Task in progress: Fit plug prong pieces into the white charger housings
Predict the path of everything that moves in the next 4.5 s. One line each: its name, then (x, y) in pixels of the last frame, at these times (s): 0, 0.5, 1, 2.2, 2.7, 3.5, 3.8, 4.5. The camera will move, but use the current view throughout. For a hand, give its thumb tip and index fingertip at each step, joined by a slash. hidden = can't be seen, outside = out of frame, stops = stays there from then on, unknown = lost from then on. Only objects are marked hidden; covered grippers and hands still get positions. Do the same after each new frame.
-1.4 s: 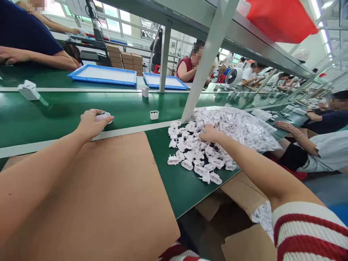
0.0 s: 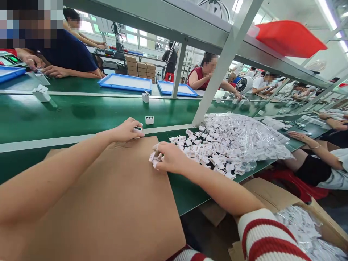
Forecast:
white charger housing: (130, 127) (129, 138) stops
white charger housing: (138, 130) (125, 146) stops
white charger housing: (150, 120) (150, 120) (143, 117) (119, 179) (114, 180) (109, 183) (109, 183) hidden
white plug prong piece: hidden hidden (168, 141) (64, 185) (64, 186) (64, 192) (80, 188) hidden
white plug prong piece: (155, 158) (136, 173) (142, 159) stops
left hand: (144, 137)/(141, 131) (140, 131)/(136, 128) (147, 119)/(142, 116) (143, 180)/(142, 178) stops
right hand: (156, 164)/(156, 161) (142, 190)/(143, 187) (156, 152)/(155, 149) (139, 173)/(134, 169) (143, 174)/(134, 172) (147, 175)/(143, 176) (145, 175)/(140, 173) (151, 161)/(144, 162)

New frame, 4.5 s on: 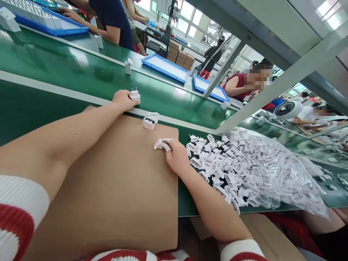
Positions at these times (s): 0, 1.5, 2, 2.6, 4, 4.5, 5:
white charger housing: (154, 117) (154, 117) (154, 117) (154, 117) (161, 132) (161, 140) (163, 145)
white charger housing: (148, 123) (156, 144) (154, 145) hidden (50, 81) stops
white plug prong piece: (159, 144) (158, 141) (155, 143) hidden (44, 72) stops
white plug prong piece: hidden hidden hidden hidden (166, 147) (175, 139) (172, 140)
white plug prong piece: hidden hidden hidden hidden (164, 154) (176, 154) (176, 154)
right hand: (168, 147)/(161, 145) (169, 144)/(166, 138) (169, 147)/(164, 146) (174, 138)/(175, 128) (165, 154)/(165, 147) (174, 139)/(174, 134) (173, 138)/(176, 134)

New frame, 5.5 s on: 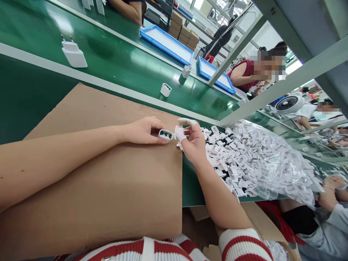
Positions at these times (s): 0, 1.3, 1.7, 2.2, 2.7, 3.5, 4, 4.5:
white charger housing: (166, 135) (165, 136) (168, 139) (163, 88) (67, 32) stops
white charger housing: (166, 90) (166, 90) (166, 90) (166, 90) (113, 66) (174, 127) (166, 136) (164, 137)
white plug prong piece: (178, 132) (169, 134) (172, 136) (165, 81) (59, 15) stops
white plug prong piece: (179, 145) hidden hidden (182, 150) (174, 142) (182, 130) (174, 129) (172, 130)
left hand: (168, 144)/(166, 139) (169, 143)/(163, 141) (168, 143)/(165, 140) (163, 98)/(158, 94) (122, 78)/(108, 56) (166, 133)/(163, 123) (164, 143)/(167, 135) (166, 145)/(167, 138)
right hand: (177, 130)/(179, 123) (173, 137)/(168, 136) (173, 137)/(169, 138) (195, 151)/(186, 145) (176, 147)/(171, 137) (184, 126)/(180, 123) (177, 129)/(183, 123) (174, 135)/(176, 120)

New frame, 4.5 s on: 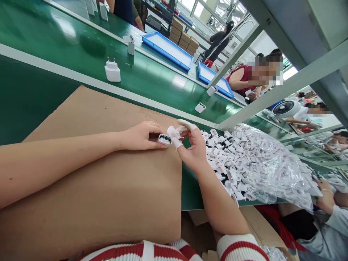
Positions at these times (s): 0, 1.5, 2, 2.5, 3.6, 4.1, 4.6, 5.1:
white charger housing: (165, 140) (164, 91) (126, 78) (64, 57) stops
white charger housing: (200, 107) (200, 107) (200, 107) (196, 98) (159, 139) (155, 140) stops
white plug prong piece: (172, 133) (159, 84) (148, 80) (136, 76) stops
white plug prong piece: hidden (210, 136) (211, 142) (239, 145) (162, 137) (157, 139) (154, 139) (157, 142)
left hand: (166, 148)/(167, 141) (163, 95)/(155, 95) (162, 90)/(159, 76) (173, 102)/(170, 94) (167, 147)/(164, 143) (166, 147)/(161, 145) unknown
right hand: (174, 138)/(177, 124) (197, 137)/(194, 132) (176, 141)/(178, 138) (174, 136)/(181, 128) (170, 139)/(171, 129) (171, 141)/(163, 135) (174, 141)/(165, 133) (171, 140)/(164, 134)

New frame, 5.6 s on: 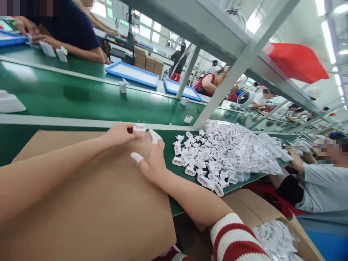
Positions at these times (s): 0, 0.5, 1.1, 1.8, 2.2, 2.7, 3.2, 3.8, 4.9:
white charger housing: (139, 131) (135, 104) (108, 93) stops
white charger housing: (188, 119) (188, 119) (188, 119) (188, 119) (188, 119) (188, 119) (188, 119) (188, 119) (127, 110)
white plug prong piece: (140, 127) (139, 97) (135, 86) (135, 86) (135, 86) (135, 86) hidden hidden hidden
left hand: (142, 134)/(140, 133) (137, 110)/(117, 98) (143, 115)/(143, 109) (142, 117)/(141, 118) (142, 117)/(142, 118) (141, 118)/(142, 118) (141, 117)/(141, 117) (141, 117)/(142, 116) (129, 115)/(123, 110)
right hand: (135, 155)/(151, 132) (127, 158)/(133, 142) (128, 162)/(129, 151) (130, 161)/(130, 152) (130, 162)/(132, 157) (130, 162)/(134, 159) stops

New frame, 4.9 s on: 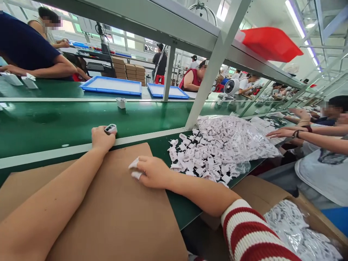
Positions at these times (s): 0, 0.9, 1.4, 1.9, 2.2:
white charger housing: (111, 129) (127, 176) stops
white plug prong piece: hidden (151, 150) (139, 168) stops
left hand: (117, 132)/(109, 128) (142, 176)/(140, 168) (142, 176)/(141, 171) stops

